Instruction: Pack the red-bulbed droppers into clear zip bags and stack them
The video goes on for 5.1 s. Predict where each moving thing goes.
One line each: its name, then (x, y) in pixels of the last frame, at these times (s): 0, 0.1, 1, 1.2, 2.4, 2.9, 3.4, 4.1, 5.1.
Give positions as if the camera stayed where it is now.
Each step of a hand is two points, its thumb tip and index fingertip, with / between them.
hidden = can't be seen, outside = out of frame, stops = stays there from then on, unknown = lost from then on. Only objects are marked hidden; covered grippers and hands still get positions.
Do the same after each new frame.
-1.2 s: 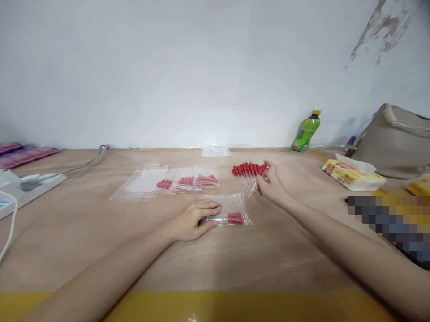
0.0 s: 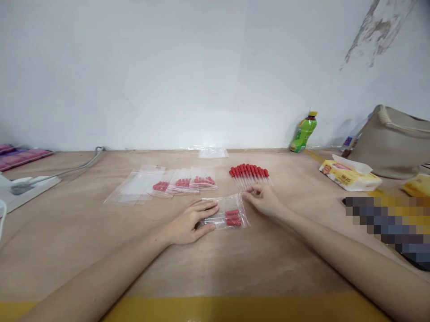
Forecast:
red-bulbed dropper: hidden hidden (237, 172) (255, 174) (222, 209) (223, 210) (223, 210) hidden hidden
red-bulbed dropper: hidden hidden hidden hidden (236, 180) (235, 179) (237, 186) (239, 198) (220, 207)
right hand: (245, 194)/(244, 196) (244, 184)/(244, 187) (234, 161)/(235, 160) (259, 160)/(259, 156) (239, 205)/(235, 206) (232, 179)/(234, 175) unknown

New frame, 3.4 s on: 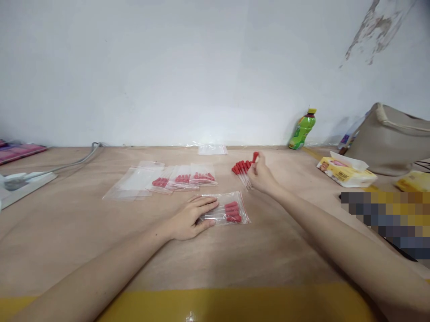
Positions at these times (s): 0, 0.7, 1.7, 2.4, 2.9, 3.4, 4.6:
clear zip bag: (224, 208) (224, 207) (223, 207) (226, 205) (225, 164) (212, 172) (212, 172)
clear zip bag: hidden hidden hidden hidden (124, 183) (124, 183) (215, 206)
red-bulbed dropper: (236, 182) (239, 194) (221, 203) hidden hidden hidden hidden
left hand: (214, 222)/(221, 203) (214, 222)/(221, 199) (214, 222)/(221, 198) (213, 219)/(220, 196) (187, 185)/(189, 177) (141, 179)/(136, 179) (217, 220)/(224, 204)

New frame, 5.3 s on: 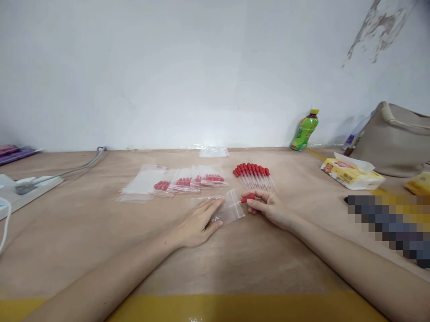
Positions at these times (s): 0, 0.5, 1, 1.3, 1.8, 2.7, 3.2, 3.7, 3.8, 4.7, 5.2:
clear zip bag: (219, 208) (217, 211) (219, 212) (219, 211) (224, 211) (229, 211) stops
red-bulbed dropper: (240, 201) (236, 209) (230, 214) (225, 214) (232, 213) (229, 221) stops
red-bulbed dropper: hidden hidden hidden hidden hidden hidden (248, 172) (263, 193) (253, 197) (229, 215) (230, 216)
left hand: (221, 222)/(226, 199) (216, 220)/(222, 201) (217, 224)/(225, 206) (218, 222)/(226, 204) (215, 228)/(224, 209) (214, 223)/(223, 218) (215, 228)/(224, 217) (215, 227)/(224, 210) (215, 226)/(224, 208) (216, 227)/(223, 206) (215, 227)/(225, 212)
right hand: (248, 199)/(244, 195) (245, 211)/(241, 208) (238, 217)/(239, 208) (239, 213)/(240, 209) (248, 216)/(248, 203) (249, 177)/(250, 179) (244, 169)/(246, 173) (258, 189)/(268, 179) (257, 190)/(262, 185) (243, 214)/(245, 218) (243, 176)/(246, 178)

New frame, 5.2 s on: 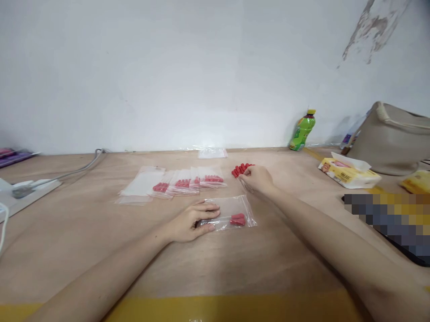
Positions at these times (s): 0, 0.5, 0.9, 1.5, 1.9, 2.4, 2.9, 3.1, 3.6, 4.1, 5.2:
red-bulbed dropper: hidden (244, 168) (262, 191) (245, 208) (230, 209) (228, 212) (227, 211) (227, 211) (227, 211) (227, 211) hidden
red-bulbed dropper: hidden hidden hidden hidden hidden hidden hidden hidden (255, 172) (263, 188) (232, 207)
left hand: (214, 229)/(224, 213) (214, 229)/(224, 212) (215, 229)/(224, 211) (214, 227)/(221, 202) (215, 227)/(222, 202) (214, 227)/(222, 202) (214, 228)/(224, 209) (215, 228)/(224, 210) (214, 229)/(224, 210) (214, 229)/(224, 209) (215, 228)/(223, 205)
right hand: (242, 176)/(245, 179) (243, 170)/(245, 172) (256, 188)/(268, 175) (251, 209)/(248, 206) (242, 209)/(243, 208) (241, 207)/(242, 211) (246, 204)/(247, 190) (253, 185)/(253, 182) (248, 163)/(247, 163) (271, 172)/(277, 173) (242, 203)/(243, 206)

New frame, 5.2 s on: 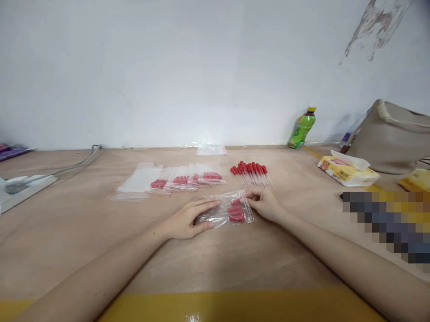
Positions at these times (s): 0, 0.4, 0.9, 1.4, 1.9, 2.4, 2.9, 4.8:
clear zip bag: (225, 208) (227, 208) (226, 208) (226, 208) (226, 208) (226, 208) (226, 208) (198, 173)
red-bulbed dropper: hidden hidden (246, 169) (263, 181) (242, 197) (228, 201) hidden hidden
right hand: (241, 200)/(242, 203) (251, 184)/(249, 185) (239, 162)/(242, 163) (269, 163)/(272, 165) (249, 196)/(251, 193) (238, 195)/(240, 196) (242, 191)/(240, 192) (202, 185)/(200, 172)

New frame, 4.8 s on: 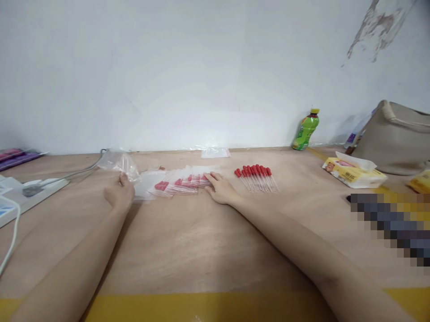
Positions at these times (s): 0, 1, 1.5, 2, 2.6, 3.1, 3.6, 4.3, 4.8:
clear zip bag: hidden (212, 219) (208, 220) (213, 214) (216, 212) (218, 211) (217, 211) (219, 211) (225, 210)
red-bulbed dropper: hidden hidden hidden (255, 189) (253, 197) (256, 197) (251, 199) (234, 211) (229, 213)
right hand: (206, 187)/(204, 174) (239, 175)/(242, 177) (233, 177)/(239, 177) (250, 179)/(256, 169) (252, 191)/(259, 184) (255, 190)/(262, 184) (253, 193)/(257, 188) (242, 214)/(241, 211) (240, 213)/(237, 210)

